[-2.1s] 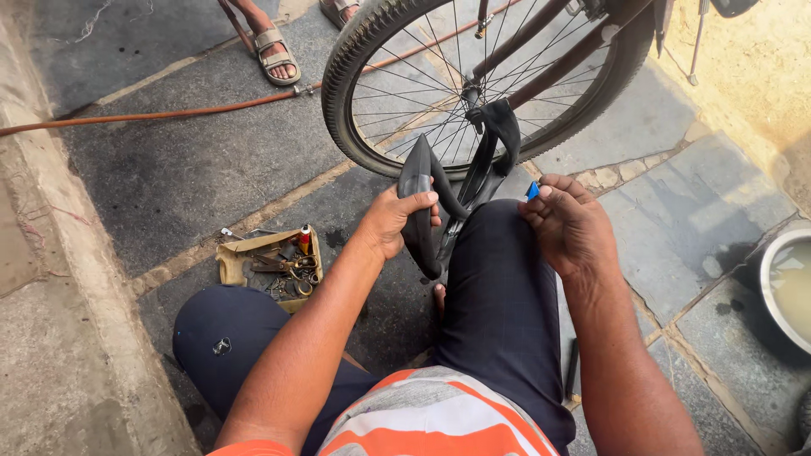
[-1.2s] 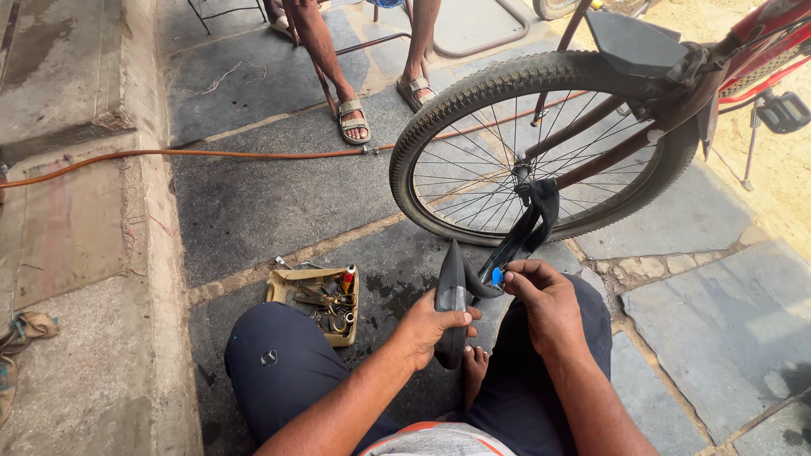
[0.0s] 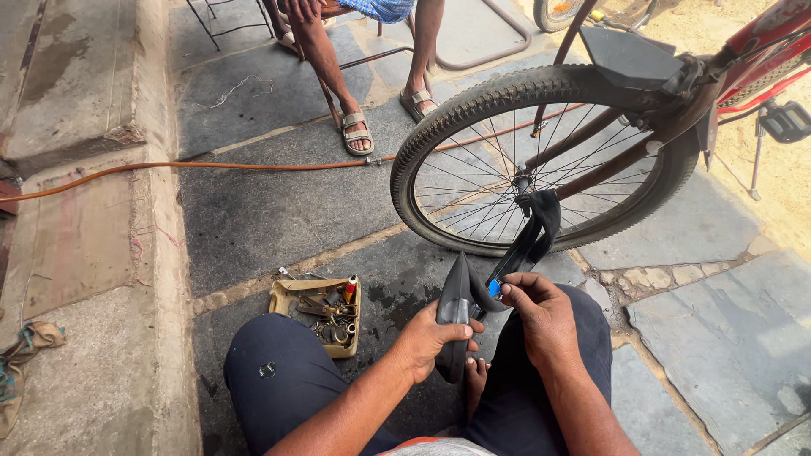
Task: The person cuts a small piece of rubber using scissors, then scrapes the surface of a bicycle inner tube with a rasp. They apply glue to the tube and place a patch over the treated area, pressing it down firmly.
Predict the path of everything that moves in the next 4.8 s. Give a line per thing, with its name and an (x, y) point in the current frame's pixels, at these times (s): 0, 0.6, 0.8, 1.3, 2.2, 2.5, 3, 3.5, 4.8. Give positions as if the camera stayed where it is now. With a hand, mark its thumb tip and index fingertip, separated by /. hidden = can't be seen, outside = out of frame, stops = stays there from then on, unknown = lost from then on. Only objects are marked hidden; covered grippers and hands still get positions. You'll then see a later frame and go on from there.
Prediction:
black bicycle inner tube: (454, 308) (451, 305) (452, 305) (451, 293) (453, 296) (444, 288) (447, 291) (441, 283) (460, 286)
small rubber tube patch: (495, 289) (493, 289) (494, 289) (495, 293) (471, 302) (475, 303) (484, 296) (493, 288) (466, 298)
blue patch backing film: (494, 289) (492, 289) (492, 289) (494, 293) (470, 302) (470, 304) (468, 315) (458, 307) (479, 323)
left hand: (468, 331)/(470, 308) (466, 329)/(469, 305) (465, 327)/(469, 304) (462, 321)/(464, 283) (469, 323)/(467, 289) (462, 307)/(456, 288) (466, 315)/(460, 288) (456, 312)/(449, 263) (477, 323)/(456, 266)
right hand: (507, 287)/(506, 278) (505, 288)/(504, 279) (506, 288)/(504, 279) (505, 295)/(506, 286) (482, 300)/(480, 294) (484, 301)/(485, 295) (492, 299)/(494, 292) (503, 291)/(504, 283) (475, 297)/(474, 291)

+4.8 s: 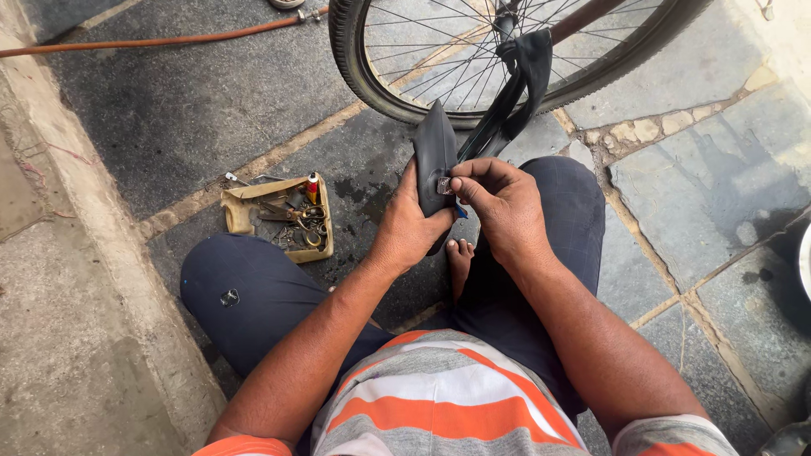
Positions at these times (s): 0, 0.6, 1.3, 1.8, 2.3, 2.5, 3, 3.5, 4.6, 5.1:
black bicycle inner tube: (435, 171) (436, 176) (446, 176) (450, 177) (447, 181) (436, 192) (417, 175) (415, 172) (421, 166) (421, 168)
blue patch backing film: (460, 212) (459, 217) hidden hidden hidden hidden (428, 297) stops
left hand: (458, 212)/(428, 147) (458, 218)/(431, 157) (456, 218)/(437, 146) (463, 216)/(451, 152) (437, 206)/(429, 171) (419, 198)/(440, 199) (417, 182)/(435, 175) (426, 177)/(435, 166) stops
right hand: (454, 183)/(453, 175) (451, 187)/(450, 179) (444, 198)/(459, 126) (447, 191)/(450, 143) (448, 194)/(438, 149) (441, 221)/(415, 178) (441, 205)/(433, 144) (438, 187)/(435, 187) (442, 193)/(431, 186) (433, 198)/(425, 194)

